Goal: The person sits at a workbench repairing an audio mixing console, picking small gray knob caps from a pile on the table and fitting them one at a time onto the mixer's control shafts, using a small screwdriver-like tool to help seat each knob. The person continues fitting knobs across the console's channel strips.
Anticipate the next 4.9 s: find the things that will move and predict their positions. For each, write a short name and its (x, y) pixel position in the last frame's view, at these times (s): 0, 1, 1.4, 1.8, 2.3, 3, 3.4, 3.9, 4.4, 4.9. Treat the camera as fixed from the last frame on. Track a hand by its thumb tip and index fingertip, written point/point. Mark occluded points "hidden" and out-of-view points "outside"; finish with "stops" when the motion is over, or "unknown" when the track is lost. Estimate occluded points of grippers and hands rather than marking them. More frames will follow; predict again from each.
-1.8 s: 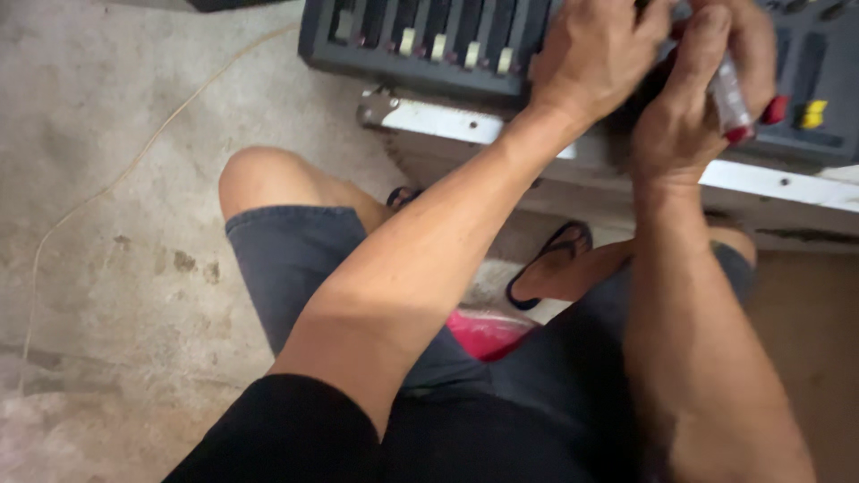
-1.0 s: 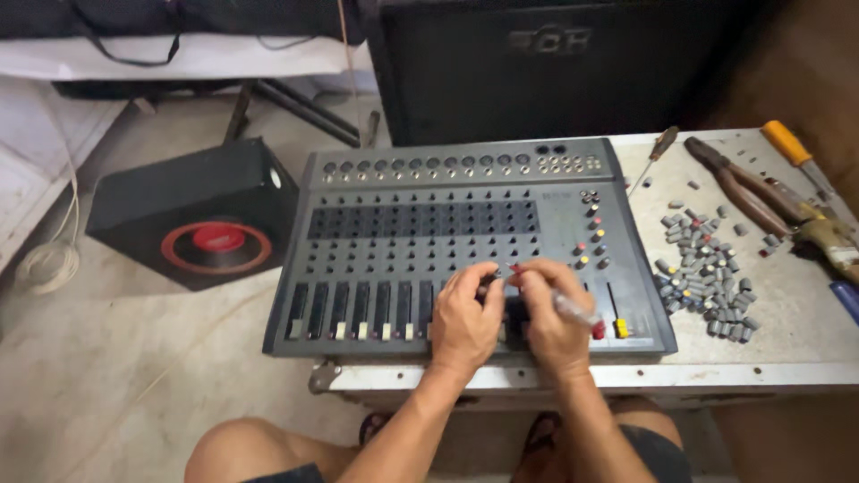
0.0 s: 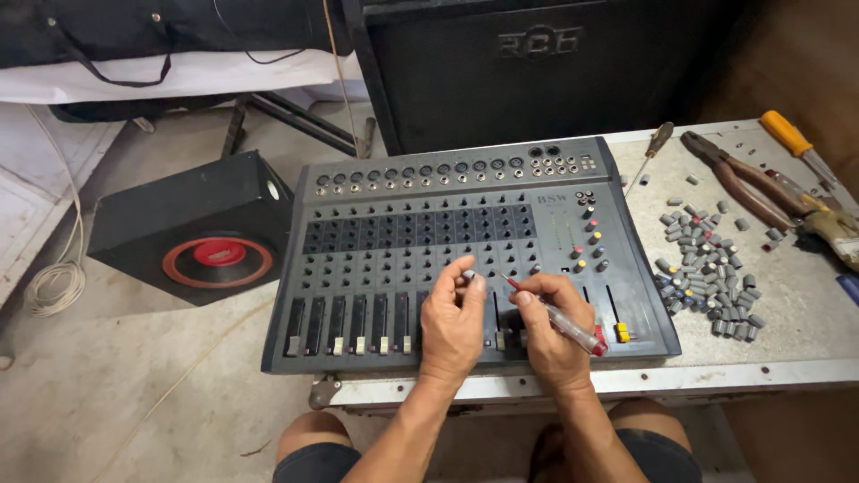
clear tester screwdriver with red cap: (558, 319) (565, 317) (588, 325) (575, 325) (563, 327) (567, 295) (571, 279) stops
small gray knob cap: (468, 275) (491, 287) (493, 288) (492, 286) (492, 287) (494, 286) stops
left hand: (478, 280)/(470, 263) (498, 294)/(490, 281) (499, 295)/(493, 280) (494, 292)/(491, 277) (492, 293)/(489, 277) (496, 293)/(490, 279) stops
right hand: (523, 293)/(524, 289) (528, 296)/(535, 282) (541, 298)/(534, 289) (522, 299)/(528, 294) (513, 303)/(517, 298) (510, 289)/(516, 289) (514, 287)/(521, 274) (518, 286)/(527, 253) (513, 288)/(519, 266) (516, 284)/(522, 276)

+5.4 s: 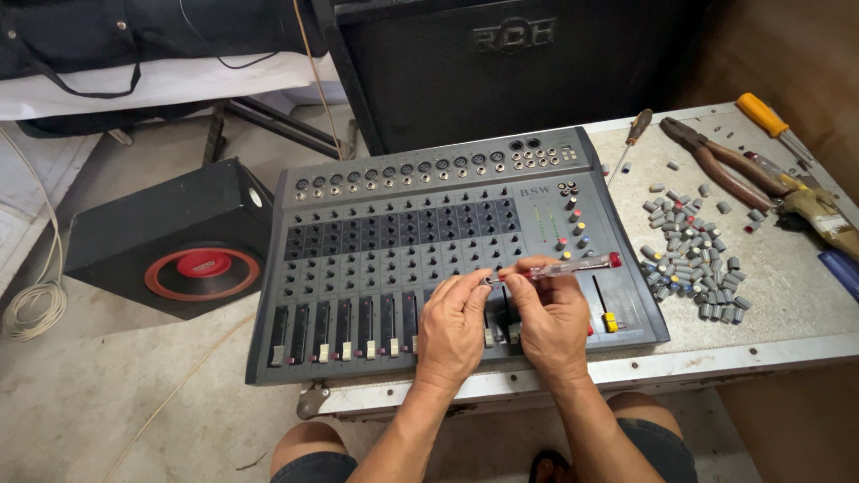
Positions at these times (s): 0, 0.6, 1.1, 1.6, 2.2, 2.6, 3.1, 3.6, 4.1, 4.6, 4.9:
clear tester screwdriver with red cap: (561, 268) (550, 264) (550, 267) (546, 275) (544, 265) (558, 269) (566, 269) (566, 269) (550, 272) stops
right hand: (513, 278)/(522, 265) (505, 281)/(512, 274) (508, 280)/(507, 272) (514, 285)/(511, 273) (510, 281)/(512, 264) (518, 279)/(518, 274) (524, 276)/(522, 275) (526, 276)/(524, 276) (511, 281)/(508, 278) (519, 279)/(520, 278) (516, 280)/(515, 279)

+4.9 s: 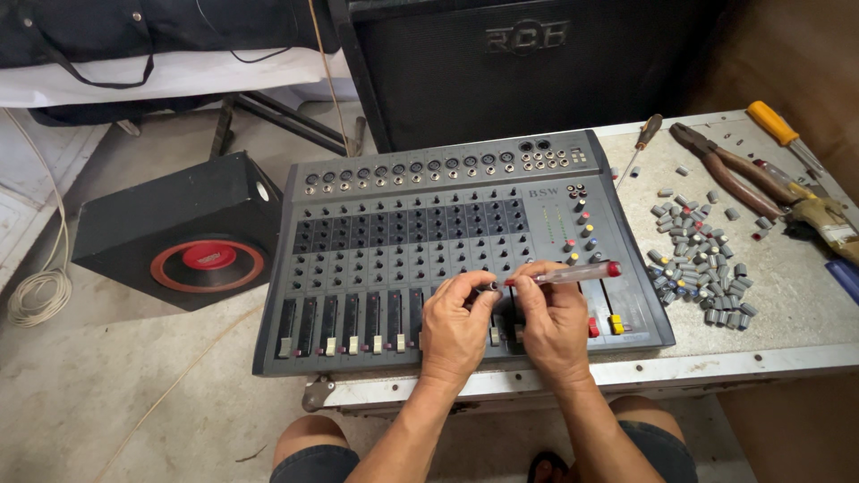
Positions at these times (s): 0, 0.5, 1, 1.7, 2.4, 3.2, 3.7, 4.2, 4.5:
clear tester screwdriver with red cap: (562, 275) (557, 273) (563, 274) (568, 274) (556, 276) (567, 277) (565, 276) (608, 289) (621, 290)
right hand: (523, 279)/(521, 278) (519, 278)/(516, 279) (524, 279)/(523, 278) (527, 279)/(527, 280) (518, 278)/(515, 277) (525, 278)/(524, 277) (527, 276)/(523, 276) (563, 272)/(575, 269) (577, 273)/(590, 269)

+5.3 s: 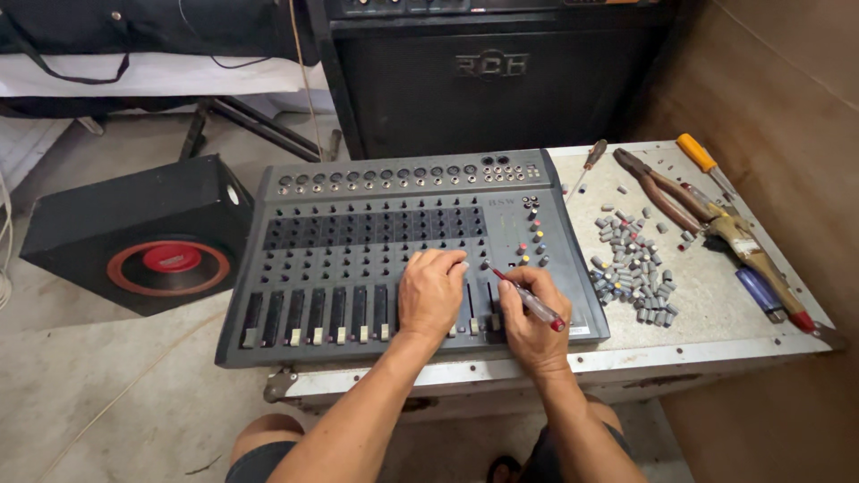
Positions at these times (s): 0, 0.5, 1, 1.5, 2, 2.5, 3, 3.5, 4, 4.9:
clear tester screwdriver with red cap: (528, 298) (527, 299) (520, 296) (512, 294) (509, 291) (509, 291) (517, 290) (526, 289) stops
right hand: (505, 281)/(511, 279) (502, 281)/(511, 278) (495, 283)/(502, 274) (487, 284)/(494, 273) (485, 283)/(492, 272) (486, 282)/(493, 272) (494, 278)/(500, 269) (505, 273)/(512, 268) stops

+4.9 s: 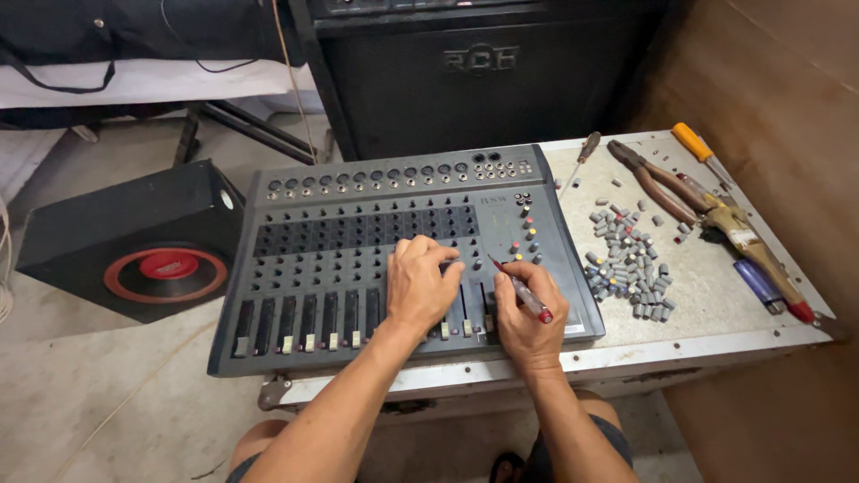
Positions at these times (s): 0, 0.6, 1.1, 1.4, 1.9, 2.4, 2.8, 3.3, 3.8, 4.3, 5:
clear tester screwdriver with red cap: (523, 291) (509, 287) (601, 315) (623, 323) (626, 326) (632, 323) (625, 321) (500, 291) (507, 301) (505, 306) (520, 307)
small gray knob cap: hidden hidden hidden hidden hidden hidden (479, 272) (439, 276) (436, 280) (436, 282) (441, 287)
left hand: (459, 268)/(454, 259) (470, 258)/(463, 258) (569, 272)/(565, 270) (591, 281)/(593, 277) (593, 292)/(586, 282) (595, 262)/(595, 264) (477, 278)/(475, 272) (437, 279)/(438, 268) (433, 281)/(432, 274) (434, 286)/(437, 272) (446, 294)/(443, 275)
right hand: (502, 274)/(509, 268) (500, 274)/(512, 255) (594, 294)/(609, 281) (617, 303)/(630, 292) (620, 306)/(634, 295) (621, 302)/(636, 291) (613, 297)/(623, 285) (478, 282)/(478, 271) (488, 284)/(487, 284) (486, 289)/(483, 289) (506, 289)/(499, 288)

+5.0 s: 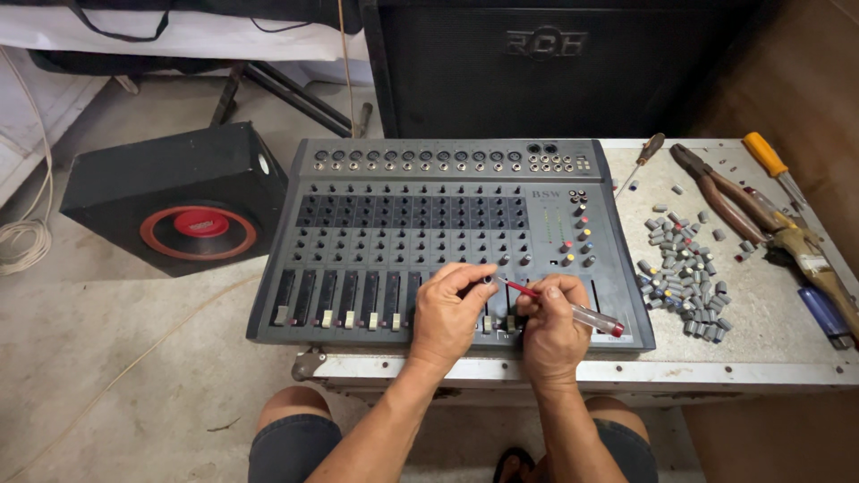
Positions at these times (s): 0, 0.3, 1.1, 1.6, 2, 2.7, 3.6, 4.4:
clear tester screwdriver with red cap: (566, 309) (565, 308) (564, 311) (564, 310) (562, 307) (561, 306) (556, 305) (542, 310)
left hand: (492, 286)/(491, 266) (491, 283)/(491, 263) (491, 282)/(482, 263) (491, 282)/(487, 267) (487, 279)/(486, 264) (486, 279)/(481, 263) (488, 278)/(480, 266) (476, 281)/(471, 270)
right hand: (554, 288)/(546, 287) (553, 289)/(544, 288) (551, 291)/(542, 291) (551, 290)/(542, 290) (548, 288)/(539, 287) (548, 287)/(539, 286) (526, 287)/(532, 281) (508, 295)/(518, 291)

